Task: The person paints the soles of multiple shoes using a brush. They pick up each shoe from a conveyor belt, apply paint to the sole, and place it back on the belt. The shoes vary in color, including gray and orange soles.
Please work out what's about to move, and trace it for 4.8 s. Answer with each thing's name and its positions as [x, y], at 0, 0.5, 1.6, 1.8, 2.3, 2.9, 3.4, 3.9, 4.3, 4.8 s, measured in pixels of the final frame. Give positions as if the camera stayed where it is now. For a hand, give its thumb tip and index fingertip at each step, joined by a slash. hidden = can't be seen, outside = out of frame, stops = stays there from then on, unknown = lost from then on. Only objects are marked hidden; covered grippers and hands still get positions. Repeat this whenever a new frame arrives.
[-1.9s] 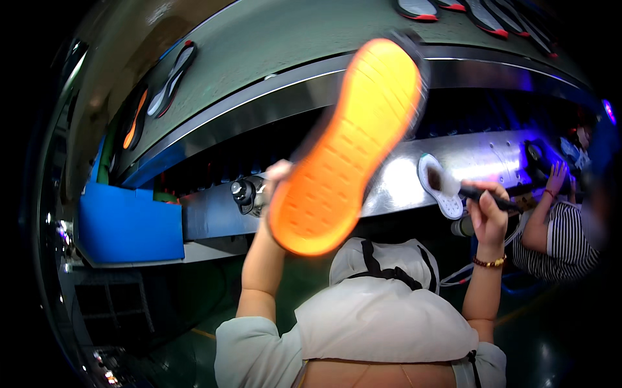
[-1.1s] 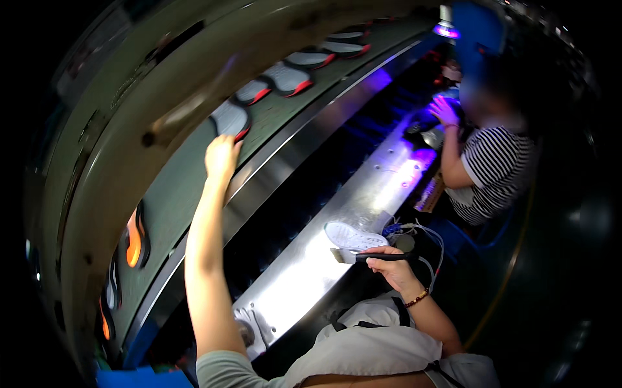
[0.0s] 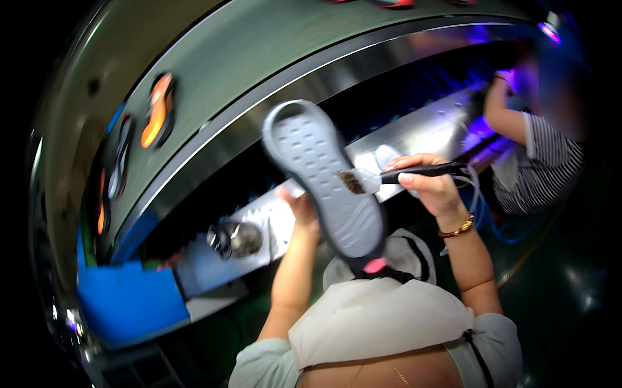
gray shoe sole with red tip: [328, 184] [329, 202] [304, 199] [289, 199] [284, 185] [287, 150] [289, 149] [354, 210] [352, 223] [305, 196]
black-handled brush with hose: [400, 176] [349, 193] [375, 211] [399, 220] [402, 244] [372, 238] [374, 241] [399, 220] [419, 225] [413, 223]
left hand: [277, 191]/[319, 161] [282, 190]/[322, 164] [238, 201]/[274, 155] [225, 202]/[258, 154] [214, 186]/[249, 139] [270, 196]/[289, 171] [261, 179]/[279, 160] [321, 191]/[343, 188] [310, 208]/[332, 204] [259, 188]/[308, 175]
right hand: [405, 178]/[397, 165] [338, 196]/[332, 185] [375, 230]/[365, 220] [391, 245]/[381, 235] [401, 249]/[392, 242] [375, 242]/[370, 230] [374, 254]/[363, 245] [396, 237]/[383, 233] [414, 234]/[404, 233] [410, 233]/[396, 224]

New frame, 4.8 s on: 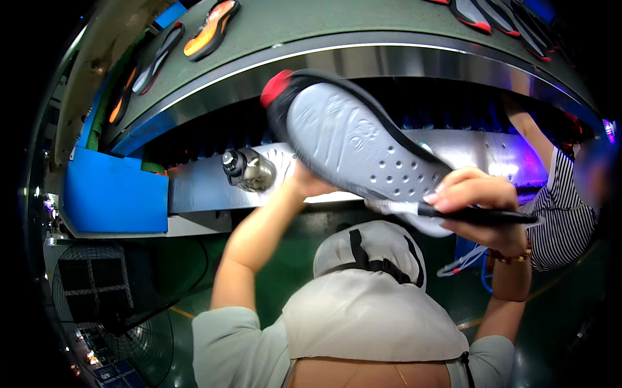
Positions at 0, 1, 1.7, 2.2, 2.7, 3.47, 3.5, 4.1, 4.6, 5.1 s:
gray shoe sole with red tip: [358, 148] [384, 149] [351, 118] [396, 116] [409, 160] [382, 187] [378, 187] [371, 170] [391, 168] [373, 151]
black-handled brush with hose: [449, 212] [418, 204] [433, 193] [414, 196] [429, 225] [441, 222] [442, 226] [455, 197] [437, 167] [460, 173]
left hand: [307, 126]/[359, 134] [333, 128]/[384, 125] [287, 111]/[333, 85] [322, 144]/[366, 135] [376, 146]/[395, 147] [368, 164]/[370, 166] [362, 163]/[367, 165] [321, 162]/[336, 159] [357, 158]/[379, 160] [330, 151]/[350, 150]
right hand: [441, 221]/[437, 206] [410, 200]/[407, 187] [423, 213]/[421, 198] [413, 207]/[412, 192] [423, 237]/[414, 228] [434, 234]/[427, 227] [436, 229]/[430, 221] [449, 209]/[441, 195] [431, 167]/[431, 161] [469, 178]/[459, 171]

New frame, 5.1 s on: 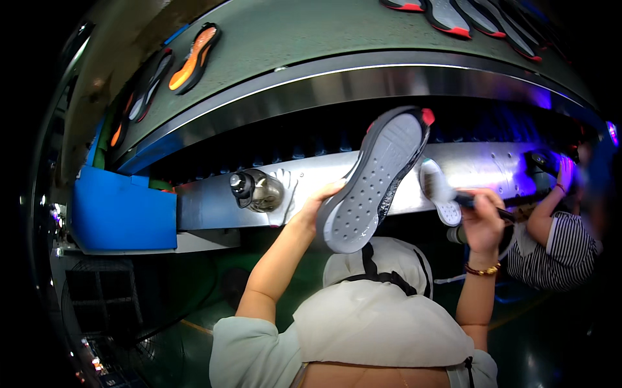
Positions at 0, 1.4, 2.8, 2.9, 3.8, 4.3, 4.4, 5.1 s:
gray shoe sole with red tip: [377, 179] [235, 43] stops
gray shoe sole with red tip: [401, 4] [353, 61] [401, 187] [406, 187] [388, 175] [384, 174] [387, 173] [388, 153]
black-handled brush with hose: [465, 198] [468, 182] [435, 155] [424, 165] [432, 189] [433, 234] [443, 208] [444, 212]
left hand: [334, 177]/[355, 175] [321, 110]/[315, 90] [341, 156]/[391, 150] [342, 157]/[394, 150] [327, 159]/[383, 147] [320, 154]/[377, 142] [322, 152]/[378, 140] [320, 124]/[367, 115]
right hand: [474, 203]/[464, 195] [472, 189]/[474, 179] [425, 168]/[422, 157] [417, 172]/[414, 160] [429, 199]/[427, 188] [431, 238]/[427, 223] [436, 227]/[433, 215] [438, 223]/[438, 213]

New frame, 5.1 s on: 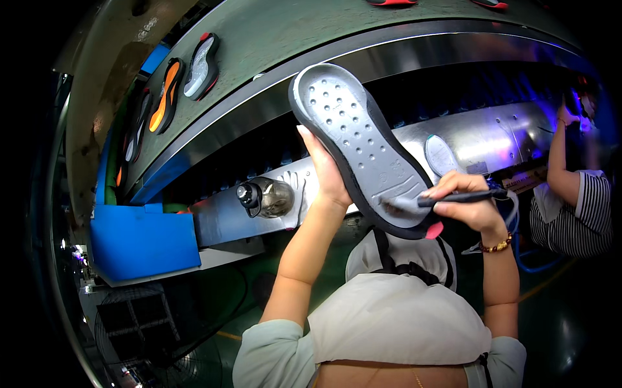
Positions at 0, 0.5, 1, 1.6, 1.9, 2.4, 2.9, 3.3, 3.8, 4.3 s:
gray shoe sole with red tip: [363, 151] [359, 139] [387, 109] [394, 100] [397, 96] [426, 128] [419, 182] [412, 173] [407, 170] [382, 151]
black-handled brush with hose: [442, 200] [453, 206] [443, 192] [444, 173] [432, 187] [446, 190] [470, 204] [467, 170] [446, 146] [445, 195]
left hand: [294, 131]/[343, 109] [285, 108]/[340, 87] [326, 144]/[375, 120] [337, 142]/[365, 121] [336, 138]/[360, 122] [360, 119]/[387, 116] [387, 153]/[403, 157] [361, 157]/[384, 156] [358, 133]/[409, 132] [327, 133]/[378, 118]
right hand: [437, 212]/[435, 202] [455, 220]/[449, 207] [442, 199]/[438, 186] [444, 188]/[441, 176] [431, 205]/[427, 194] [443, 211]/[437, 198] [460, 214]/[453, 207] [463, 190]/[457, 180] [442, 151]/[438, 140] [439, 201]/[435, 192]

